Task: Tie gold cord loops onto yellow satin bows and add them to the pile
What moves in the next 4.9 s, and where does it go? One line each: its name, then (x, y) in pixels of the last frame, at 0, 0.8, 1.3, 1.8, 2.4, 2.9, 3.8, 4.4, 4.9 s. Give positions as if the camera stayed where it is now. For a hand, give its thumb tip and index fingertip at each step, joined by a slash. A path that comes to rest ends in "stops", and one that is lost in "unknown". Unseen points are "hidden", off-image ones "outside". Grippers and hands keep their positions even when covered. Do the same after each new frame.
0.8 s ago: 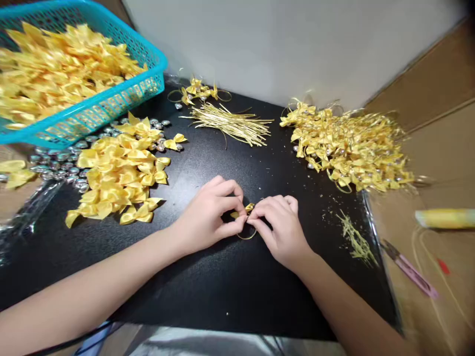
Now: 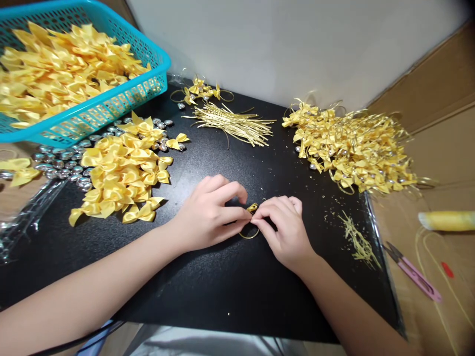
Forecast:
left hand: (246, 216)/(247, 219) (249, 218)/(248, 215) (240, 211)/(242, 210) (250, 209)/(250, 211) (255, 210)/(255, 213) (256, 210)/(254, 216) (253, 213)/(256, 201) (253, 212)/(255, 201) (252, 213)/(253, 209)
right hand: (254, 216)/(256, 224) (256, 214)/(258, 223) (257, 214)/(259, 222) (256, 215)/(258, 223) (255, 212)/(258, 214) (258, 207)/(254, 212) (259, 208)/(257, 212) stops

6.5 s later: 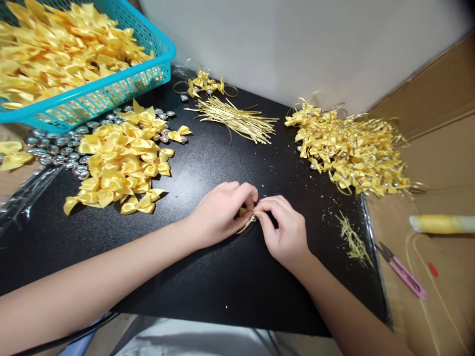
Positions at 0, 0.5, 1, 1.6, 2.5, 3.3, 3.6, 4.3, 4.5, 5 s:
left hand: (251, 210)/(252, 208) (252, 209)/(252, 210) (254, 209)/(250, 211) (250, 213)/(253, 205) (248, 214)/(255, 200) (252, 216)/(257, 197) (250, 216)/(257, 200) (252, 212)/(250, 207) (252, 212)/(249, 207) (245, 215)/(249, 214)

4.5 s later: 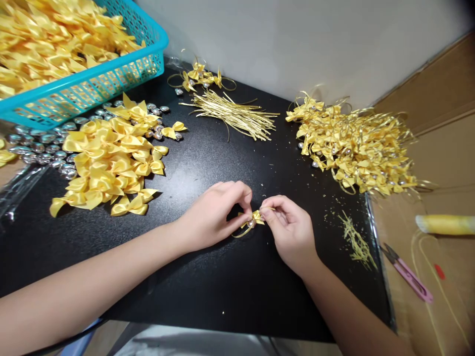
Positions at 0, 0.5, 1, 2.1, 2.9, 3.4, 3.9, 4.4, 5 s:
pink thread snips: (407, 273) (407, 273) (407, 273) (407, 273) (407, 273) (407, 273) (400, 264) (344, 248) (268, 225)
left hand: (250, 213)/(248, 208) (243, 216)/(248, 215) (249, 220)/(248, 224) (249, 222)/(254, 224) (248, 219)/(246, 227) (252, 219)/(248, 225) (253, 212)/(251, 220) (257, 222)/(249, 217) (248, 220)/(249, 216)
right hand: (264, 209)/(263, 215) (262, 210)/(261, 215) (261, 210)/(261, 215) (266, 217)/(264, 222) (266, 214)/(265, 219) (315, 220)/(317, 198) (389, 262)/(390, 263) unknown

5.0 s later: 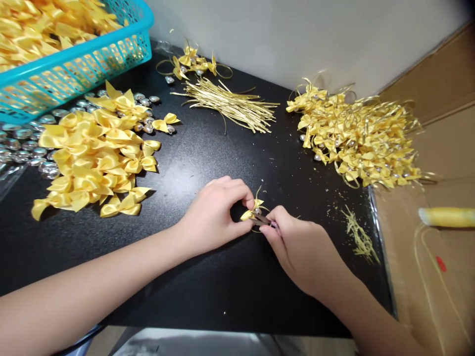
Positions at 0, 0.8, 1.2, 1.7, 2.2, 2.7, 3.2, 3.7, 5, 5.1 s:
pink thread snips: (269, 222) (270, 219) (272, 219) (273, 219) (275, 219) (276, 219) (274, 201) (401, 236) (421, 276) (421, 276)
left hand: (248, 217)/(249, 213) (252, 217)/(250, 212) (251, 217)/(249, 212) (253, 216)/(249, 211) (253, 217)/(251, 209) (252, 217)/(252, 208) (251, 217)/(250, 205) (244, 213)/(250, 198) (249, 208)/(252, 205) (251, 211)/(255, 210)
right hand: (266, 224)/(271, 232) (267, 220)/(273, 228) (266, 217)/(273, 226) (266, 215)/(272, 225) (267, 214)/(272, 224) (268, 216)/(274, 226) (266, 201)/(266, 205) (386, 233)/(380, 226) (270, 210)/(267, 214) (267, 214)/(264, 216)

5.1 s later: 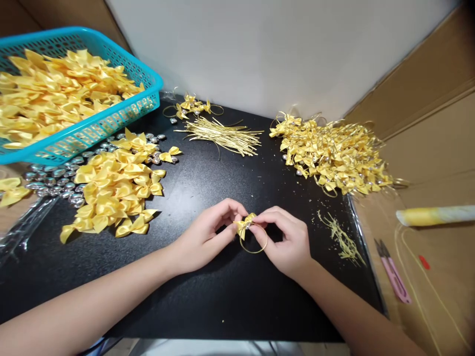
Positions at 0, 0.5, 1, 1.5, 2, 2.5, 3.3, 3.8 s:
yellow satin bow with gold cord loop and silver charm: (244, 223) (246, 225) (247, 225) (249, 230) (249, 232) (248, 234) (247, 235) (247, 228)
left hand: (242, 223)/(245, 222) (241, 231)/(245, 226) (243, 230)/(242, 240) (244, 231)/(237, 247) (247, 235)/(238, 247) (246, 237)/(240, 248) (243, 233)/(236, 251) (240, 227)/(239, 238)
right hand: (255, 224)/(252, 226) (255, 227)/(254, 234) (254, 227)/(255, 232) (260, 227)/(264, 244) (258, 236)/(262, 249) (253, 237)/(253, 236) (255, 236)/(251, 231) (254, 230)/(252, 227)

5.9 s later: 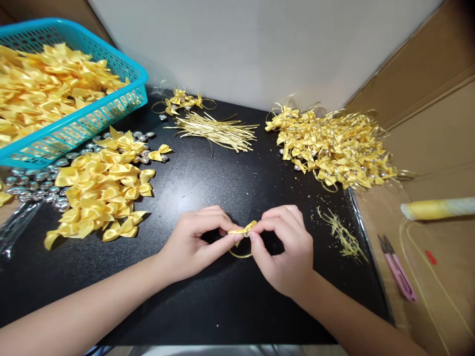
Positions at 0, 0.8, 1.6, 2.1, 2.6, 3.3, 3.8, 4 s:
yellow satin bow with gold cord loop and silver charm: (244, 230) (274, 201) (203, 128) (174, 98) hidden hidden hidden hidden
left hand: (239, 236)/(244, 241) (233, 212)/(237, 209) (235, 216)/(238, 220) (233, 222)/(242, 222) (233, 225)/(244, 225) (234, 225)/(244, 227) (234, 236)/(247, 238) (237, 240)/(244, 244)
right hand: (257, 229)/(256, 237) (282, 187)/(284, 184) unknown

